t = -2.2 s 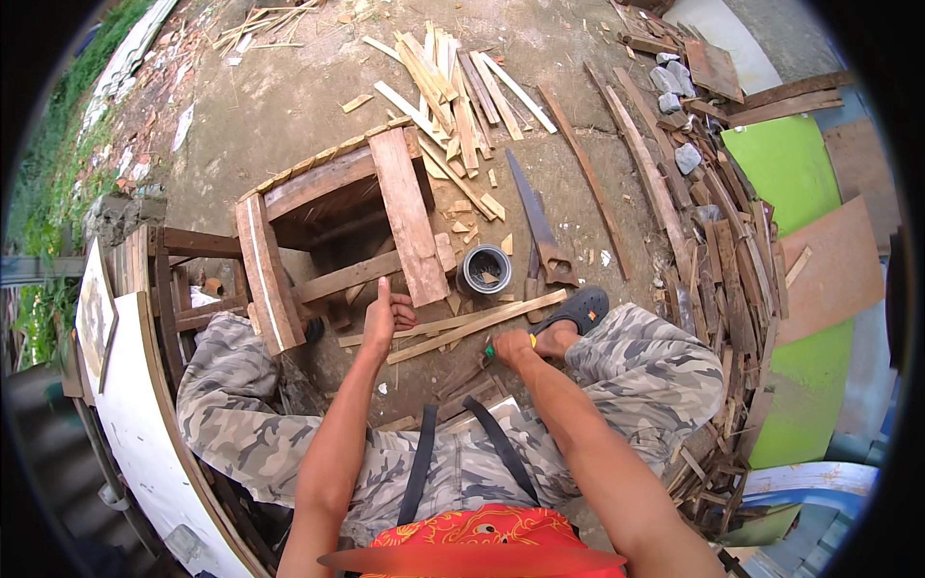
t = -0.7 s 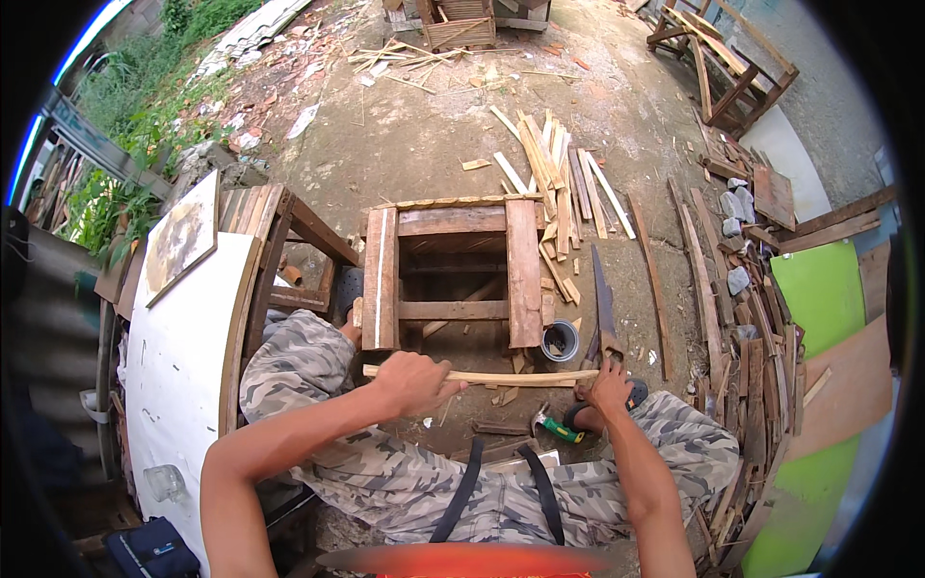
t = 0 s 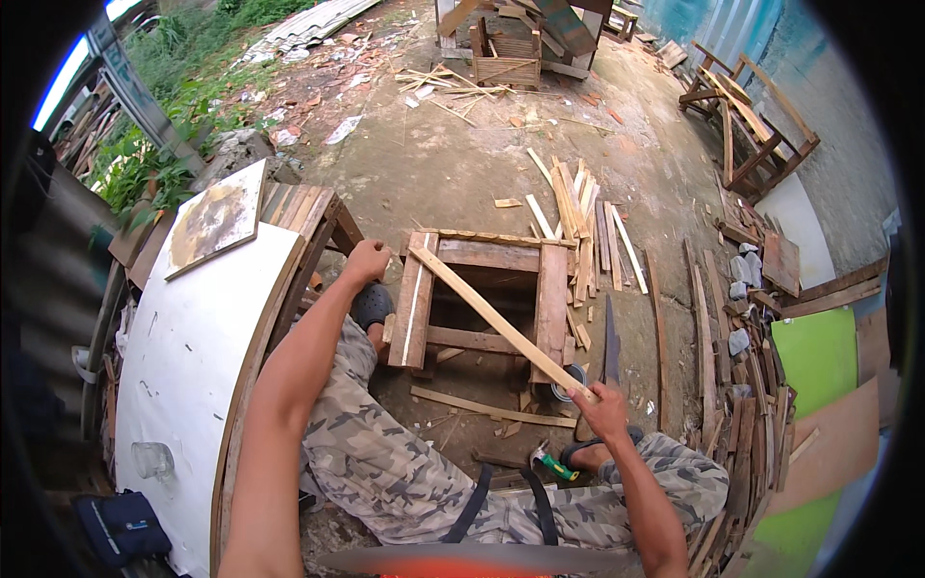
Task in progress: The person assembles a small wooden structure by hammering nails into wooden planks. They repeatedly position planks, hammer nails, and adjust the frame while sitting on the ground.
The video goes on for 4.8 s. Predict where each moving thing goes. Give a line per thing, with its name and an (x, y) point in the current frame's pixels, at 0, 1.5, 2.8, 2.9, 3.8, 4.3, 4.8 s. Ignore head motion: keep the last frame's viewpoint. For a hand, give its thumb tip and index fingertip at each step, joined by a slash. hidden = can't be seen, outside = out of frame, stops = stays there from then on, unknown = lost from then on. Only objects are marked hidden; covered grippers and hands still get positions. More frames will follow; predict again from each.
long pale wooden slat: (502, 324) (488, 317) (492, 316) (492, 315) (599, 305) (490, 293) (477, 304)
left hand: (393, 250)/(383, 245) (401, 241)/(394, 242) (403, 238)/(394, 241) (402, 237)/(393, 238) (544, 311)/(539, 333) (470, 259)/(452, 238) (445, 255)/(397, 240)
right hand: (571, 392)/(586, 397) (561, 381)/(572, 365) (567, 383)/(576, 369) (566, 382)/(575, 370) (560, 388)/(582, 355) (551, 374)/(559, 359) (544, 379)/(560, 357)

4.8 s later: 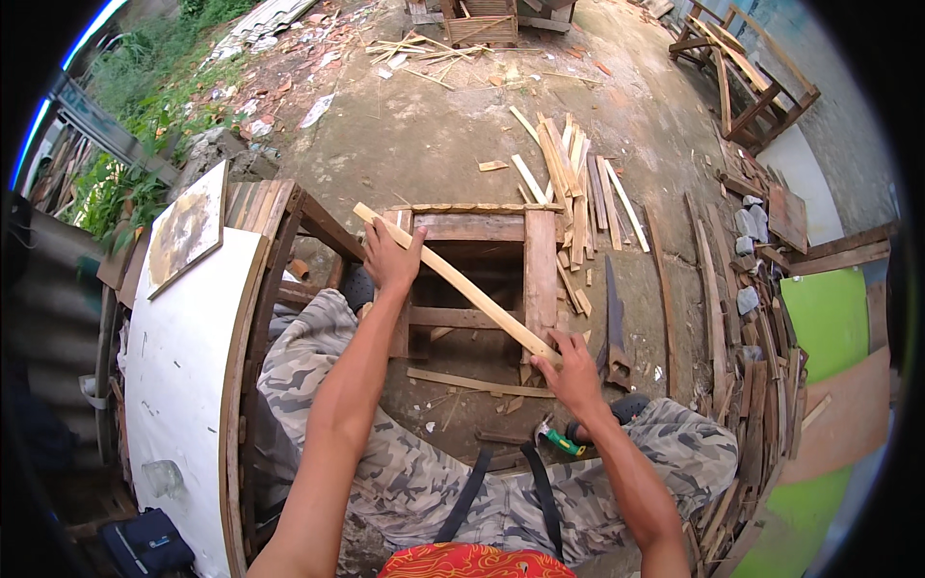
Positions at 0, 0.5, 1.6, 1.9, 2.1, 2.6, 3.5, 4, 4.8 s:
left hand: (424, 231)/(373, 220) (424, 230)/(370, 215) (409, 231)/(370, 219) (409, 230)/(371, 218) (407, 228)/(371, 216) (404, 227)/(366, 213) (533, 403)/(528, 397) (504, 411)/(498, 397) (497, 421)/(489, 416)
right hand: (538, 357)/(555, 332) (555, 364)/(553, 365) (560, 358)/(556, 353) (557, 360)/(553, 353) (555, 359)/(552, 351) (553, 355)/(551, 347) (571, 406)/(573, 404) (552, 405)/(554, 399) (547, 363)/(545, 363)

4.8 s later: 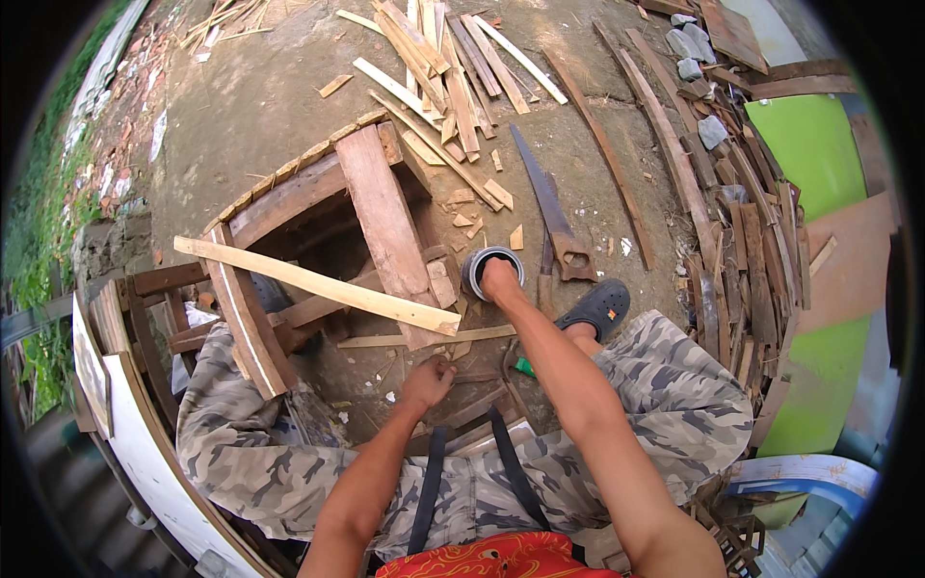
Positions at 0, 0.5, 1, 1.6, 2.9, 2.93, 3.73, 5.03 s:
long pale wooden slat: (318, 283) (318, 283) (318, 283) (318, 283) (318, 283) (318, 283) (318, 283) (301, 266)
green-handled claw hammer: (522, 366) (522, 366) (522, 366) (522, 366) (522, 366) (522, 366) (520, 363) (508, 414)
small metal nail: hidden hidden hidden (499, 264) (488, 285) (487, 285) (382, 314) (424, 284)
left hand: (453, 370)/(445, 362) (461, 371)/(451, 364) (457, 376)/(447, 367) (467, 364)/(454, 354) (464, 288)/(470, 284) (463, 293)/(468, 289) (389, 330)/(385, 324) (417, 292)/(416, 286)
right hand: (488, 277)/(487, 276) (483, 272)/(488, 272) (481, 267)/(484, 265) (495, 271)/(503, 273) (493, 278)/(494, 270) (492, 278)/(494, 267) (521, 353)/(524, 353) (512, 355)/(521, 352)

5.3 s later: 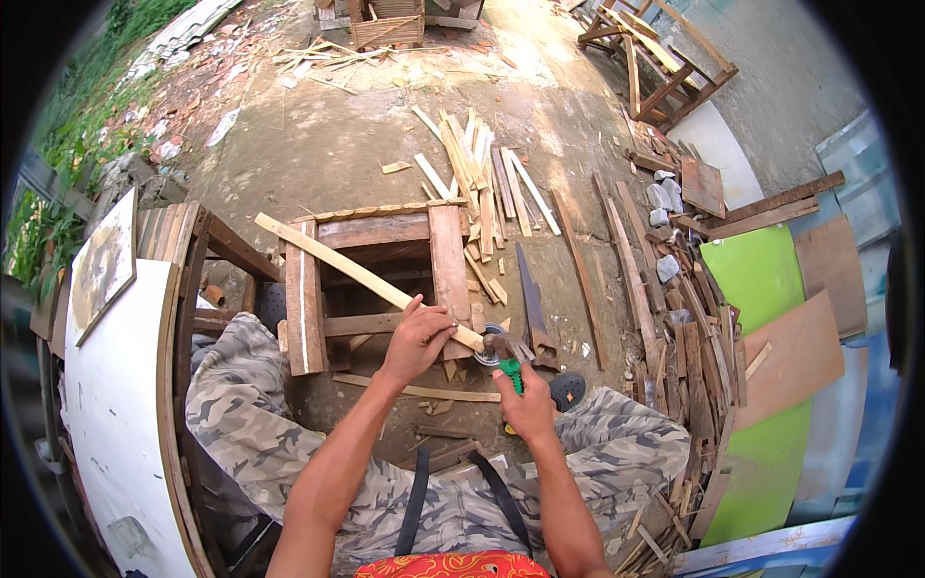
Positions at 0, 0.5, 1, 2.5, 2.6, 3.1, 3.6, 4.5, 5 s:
green-handled claw hammer: (509, 370) (472, 349) (485, 348) (513, 350) (527, 353) (524, 359) (480, 339) (470, 341) (456, 335)
left hand: (452, 331)/(452, 326) (458, 335)/(457, 329) (459, 336)/(460, 330) (455, 336)/(457, 332) (451, 331)/(455, 328) (433, 273)/(416, 278) (443, 271)/(411, 294) (447, 272)/(415, 292) (450, 273)/(418, 290)
right hand: (496, 374)/(504, 377) (474, 355)/(488, 355) (484, 354)/(497, 352) (496, 358)/(506, 353) (505, 358)/(516, 356) (499, 367)/(509, 364) (475, 365)/(486, 348) (471, 362)/(486, 340) (473, 361)/(486, 336)

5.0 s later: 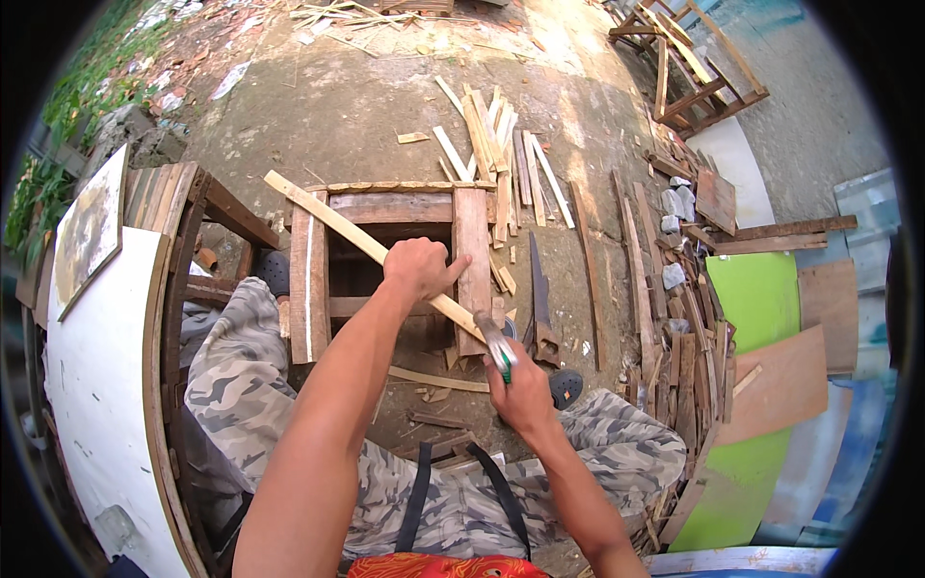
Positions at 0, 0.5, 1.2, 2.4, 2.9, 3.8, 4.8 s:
green-handled claw hammer: (499, 350) (496, 352) (544, 349) (527, 353) (541, 354) (550, 369) (501, 343)
left hand: (470, 261)/(433, 275) (473, 264)/(437, 277) (471, 260)/(440, 270) (473, 265)/(443, 270) (473, 265)/(443, 270) (457, 245)/(439, 248) (394, 225)/(346, 210)
right hand: (492, 362)/(508, 337) (491, 356)/(507, 345) (505, 358)/(522, 341) (507, 363)/(515, 361) (514, 358)/(522, 358) (530, 364)/(535, 361) (480, 343)/(491, 330)

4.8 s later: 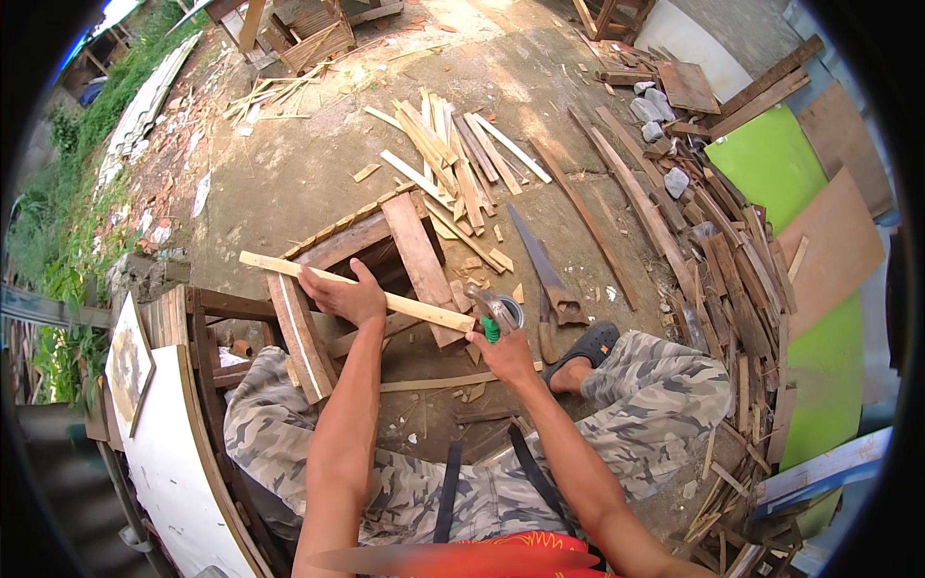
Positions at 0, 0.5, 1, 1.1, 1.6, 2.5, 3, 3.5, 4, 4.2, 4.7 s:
green-handled claw hammer: (493, 325) (483, 342) (479, 317) (487, 313) (542, 335) (517, 327) (505, 311) (506, 310) (503, 318) (495, 321) (492, 221)
left hand: (354, 261)/(308, 268) (349, 261)/(358, 265) (359, 262)/(369, 263) (358, 262)/(368, 263) (344, 258)/(361, 261) (274, 245)/(245, 266) (273, 253)/(267, 259) (270, 260)/(269, 264) (266, 260)/(287, 267) (268, 262)/(297, 271) (268, 320)/(298, 315)
right hand: (470, 333)/(480, 316) (446, 342)/(466, 329) (456, 322)/(482, 320) (461, 322)/(483, 319) (519, 345)/(544, 340) (497, 339)/(519, 331) (480, 324)/(487, 320) (482, 320)/(488, 316) (475, 319)/(483, 321) (469, 320)/(480, 318) (466, 228)/(477, 227)

